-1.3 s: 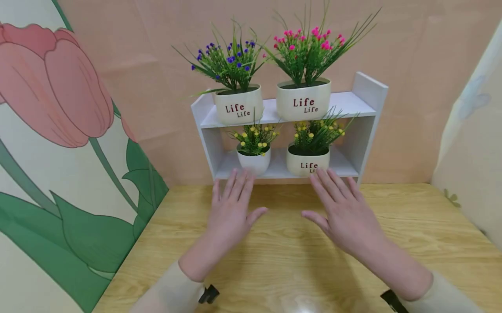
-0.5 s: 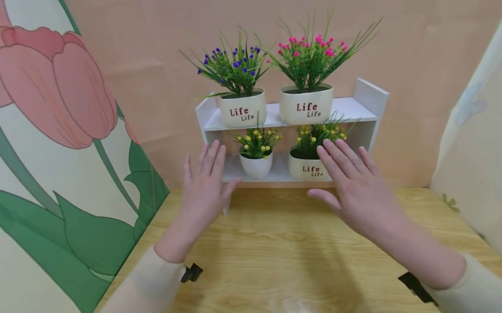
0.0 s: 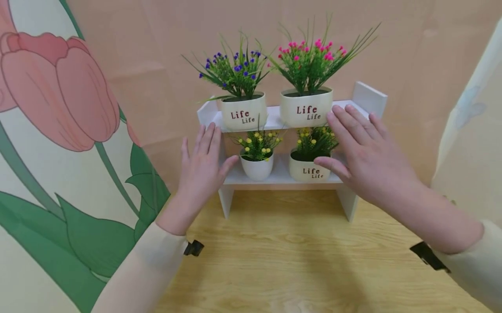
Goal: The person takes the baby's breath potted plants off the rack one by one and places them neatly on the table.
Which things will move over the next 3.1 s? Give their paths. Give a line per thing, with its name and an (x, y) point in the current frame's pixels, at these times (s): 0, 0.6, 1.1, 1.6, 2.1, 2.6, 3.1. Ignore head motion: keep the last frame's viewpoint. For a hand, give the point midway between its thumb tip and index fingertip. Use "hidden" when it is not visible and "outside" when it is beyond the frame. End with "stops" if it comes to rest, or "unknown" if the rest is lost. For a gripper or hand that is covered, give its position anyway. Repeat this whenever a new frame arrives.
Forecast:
right hand: (331, 138) (338, 107) (334, 95) (330, 91) (325, 92) (321, 93) (318, 91)

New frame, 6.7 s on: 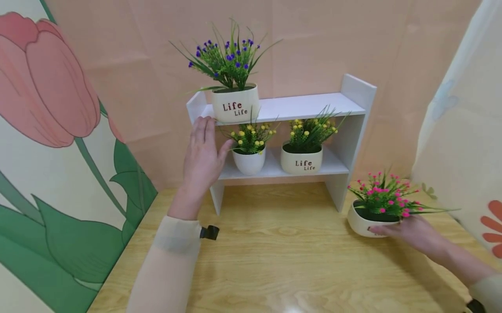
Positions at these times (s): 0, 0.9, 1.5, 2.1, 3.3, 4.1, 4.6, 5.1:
pink flowers in oval white pot: hidden (375, 210) (375, 212) (369, 219) stops

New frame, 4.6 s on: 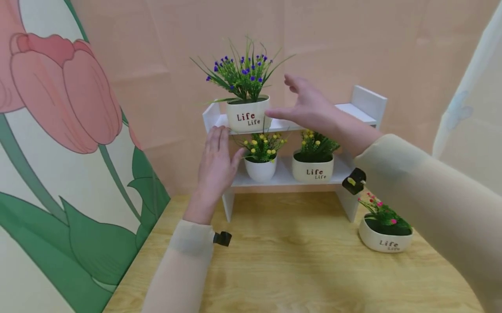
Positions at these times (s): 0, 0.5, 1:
right hand: (285, 91) (268, 95) (261, 102)

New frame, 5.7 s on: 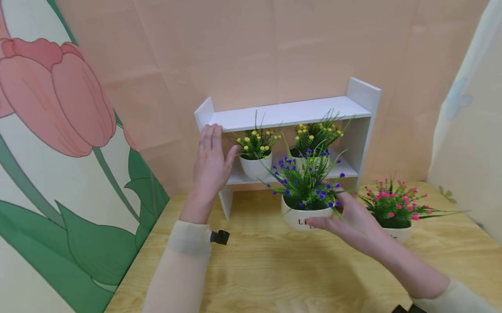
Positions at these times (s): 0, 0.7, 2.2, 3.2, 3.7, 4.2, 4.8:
blue-purple flowers in oval white pot: hidden (311, 216) (322, 225) stops

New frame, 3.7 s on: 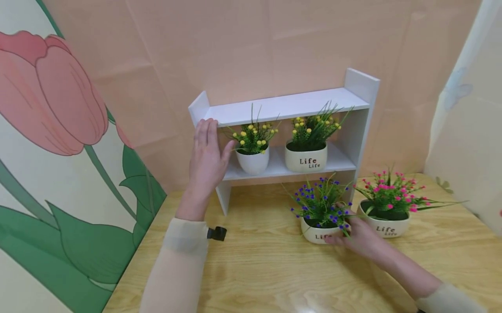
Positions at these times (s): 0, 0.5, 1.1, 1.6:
right hand: (340, 220) (352, 231) (362, 235) (368, 211)

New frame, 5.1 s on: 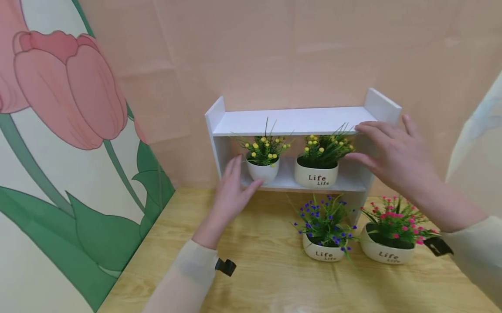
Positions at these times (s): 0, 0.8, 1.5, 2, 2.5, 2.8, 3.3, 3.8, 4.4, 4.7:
yellow flowers in small round white pot: (264, 162) (264, 162) (264, 162) (262, 170) (260, 181) (261, 193) (261, 207) (265, 215) (268, 224) (269, 226)
left hand: (259, 166) (268, 157) (270, 158) (268, 166) (263, 179) (267, 194) (271, 206) (279, 213) (278, 223) (282, 229)

